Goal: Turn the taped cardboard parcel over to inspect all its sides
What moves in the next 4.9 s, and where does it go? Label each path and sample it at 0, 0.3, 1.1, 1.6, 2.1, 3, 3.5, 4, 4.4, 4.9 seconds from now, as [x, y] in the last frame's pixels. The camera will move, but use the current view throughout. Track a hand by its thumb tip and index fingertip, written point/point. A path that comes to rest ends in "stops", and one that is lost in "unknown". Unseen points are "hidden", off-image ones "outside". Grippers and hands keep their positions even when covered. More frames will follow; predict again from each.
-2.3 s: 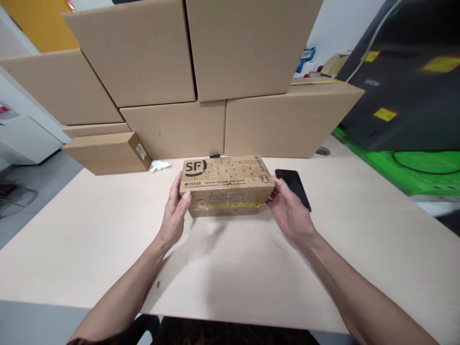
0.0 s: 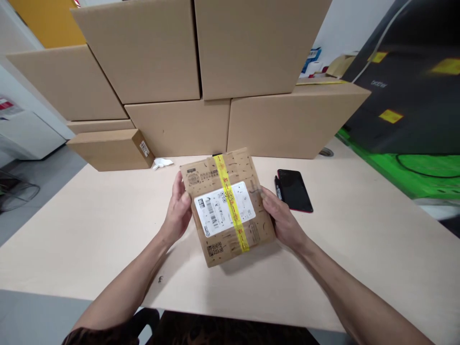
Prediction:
cardboard parcel with yellow tape: [227, 205] [242, 192] [236, 210] [235, 203] [244, 196] [246, 201] [263, 196] [247, 195] [240, 210] [248, 193]
left hand: [190, 194]/[189, 172] [212, 238]/[185, 174] [208, 198]/[192, 180] [202, 212]/[188, 173] [217, 213]/[216, 186] [201, 197]/[216, 180] [216, 228]/[213, 179] [214, 218]/[203, 180] [219, 213]/[219, 186] [219, 210]/[217, 185]
right hand: [260, 198]/[249, 184] [269, 202]/[264, 187] [270, 197]/[267, 175] [280, 197]/[276, 168] [290, 202]/[291, 163] [281, 177]/[255, 180] [298, 188]/[272, 179] unknown

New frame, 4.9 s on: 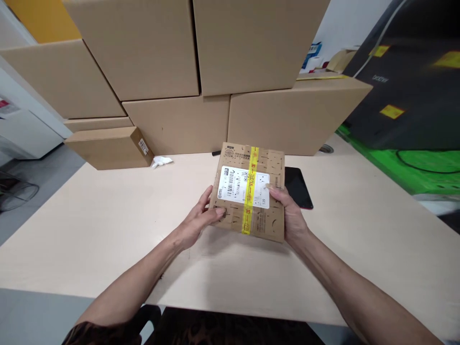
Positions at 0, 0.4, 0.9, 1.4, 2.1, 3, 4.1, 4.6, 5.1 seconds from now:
cardboard parcel with yellow tape: [249, 191] [256, 178] [235, 176] [241, 187] [236, 180] [238, 189] [236, 182] [232, 182] [232, 177]
left hand: [219, 207]/[218, 182] [207, 196]/[194, 176] [209, 202]/[186, 163] unknown
right hand: [266, 186]/[263, 178] [270, 186]/[262, 178] [274, 182]/[277, 169] [305, 174]/[278, 174] [282, 179]/[273, 174] [290, 181]/[277, 180] [283, 178]/[277, 178] [286, 179]/[277, 183] [286, 184]/[277, 178]

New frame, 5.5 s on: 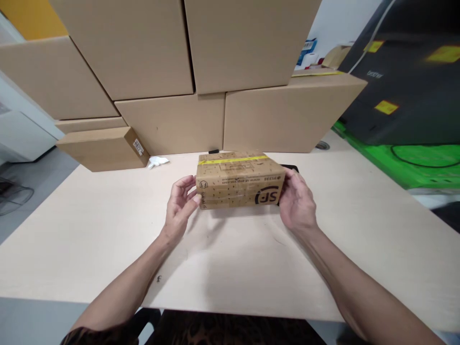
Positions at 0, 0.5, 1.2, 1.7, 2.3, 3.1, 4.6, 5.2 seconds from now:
cardboard parcel with yellow tape: [239, 181] [238, 165] [235, 173] [230, 183] [236, 173] [231, 170] [245, 162] [230, 188]
left hand: [199, 196]/[192, 180] [198, 197]/[194, 174] [167, 174]/[187, 174] [169, 175]/[192, 173] [182, 179]/[203, 182] [209, 199]/[206, 192] [185, 219]/[178, 167] [201, 198]/[190, 171]
right hand: [291, 172]/[280, 170] [292, 173]/[281, 167] [290, 169]/[278, 173] [278, 172]/[268, 176] [319, 179]/[308, 153] [256, 185]/[257, 175] [329, 180]/[297, 152] [268, 175]/[261, 169]

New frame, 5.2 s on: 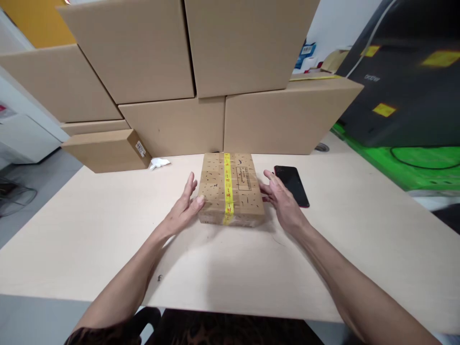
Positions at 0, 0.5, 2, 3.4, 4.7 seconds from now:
cardboard parcel with yellow tape: [230, 189] [232, 163] [236, 183] [243, 179] [213, 174]
black marker pen: [279, 201] [279, 201] [279, 201] [279, 201] [274, 188]
left hand: [202, 199]/[191, 173] [184, 208]/[178, 164] [192, 187]/[198, 182] [225, 230]/[193, 173] [213, 213]/[161, 169]
right hand: [267, 177]/[261, 170] [304, 183]/[290, 155] [271, 174]/[265, 178] [288, 185]/[287, 161] [288, 203]/[269, 204]

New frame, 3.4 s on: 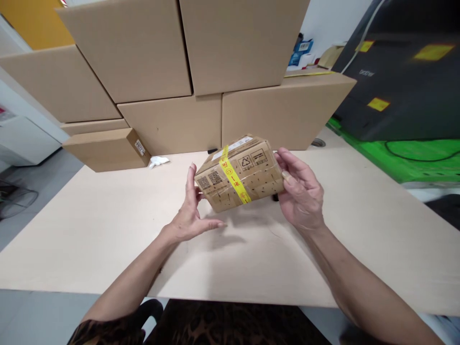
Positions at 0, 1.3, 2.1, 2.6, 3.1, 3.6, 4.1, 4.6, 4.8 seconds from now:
cardboard parcel with yellow tape: [239, 173] [211, 170] [215, 171] [218, 173] [224, 177] [220, 173] stops
black marker pen: [275, 196] [272, 183] [278, 174] [342, 168] [291, 198] [259, 216] [272, 227] stops
left hand: [223, 224]/[191, 168] [211, 207]/[160, 165] [211, 208]/[162, 165] [214, 205]/[166, 163] [213, 206]/[182, 165] stops
right hand: [283, 177]/[282, 155] [285, 198]/[266, 199] [277, 169]/[280, 170] [334, 160]/[321, 158] unknown

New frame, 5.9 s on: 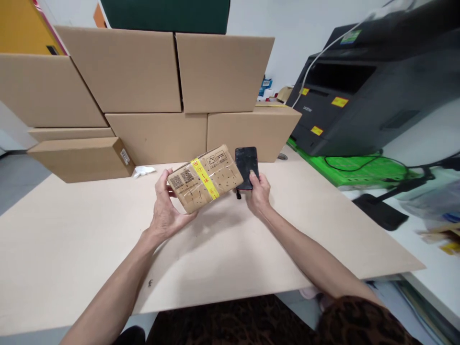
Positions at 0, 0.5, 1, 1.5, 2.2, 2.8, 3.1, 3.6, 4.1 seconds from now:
black smartphone with red edge: hidden [267, 186] [251, 197] [237, 191] [236, 190] [278, 179] [265, 190] [259, 192] [256, 189]
left hand: [201, 210]/[167, 169] [201, 210]/[171, 170] [200, 210]/[171, 170] [202, 209]/[178, 170] [202, 210]/[179, 171] [201, 210]/[178, 170] [200, 209]/[176, 169] stops

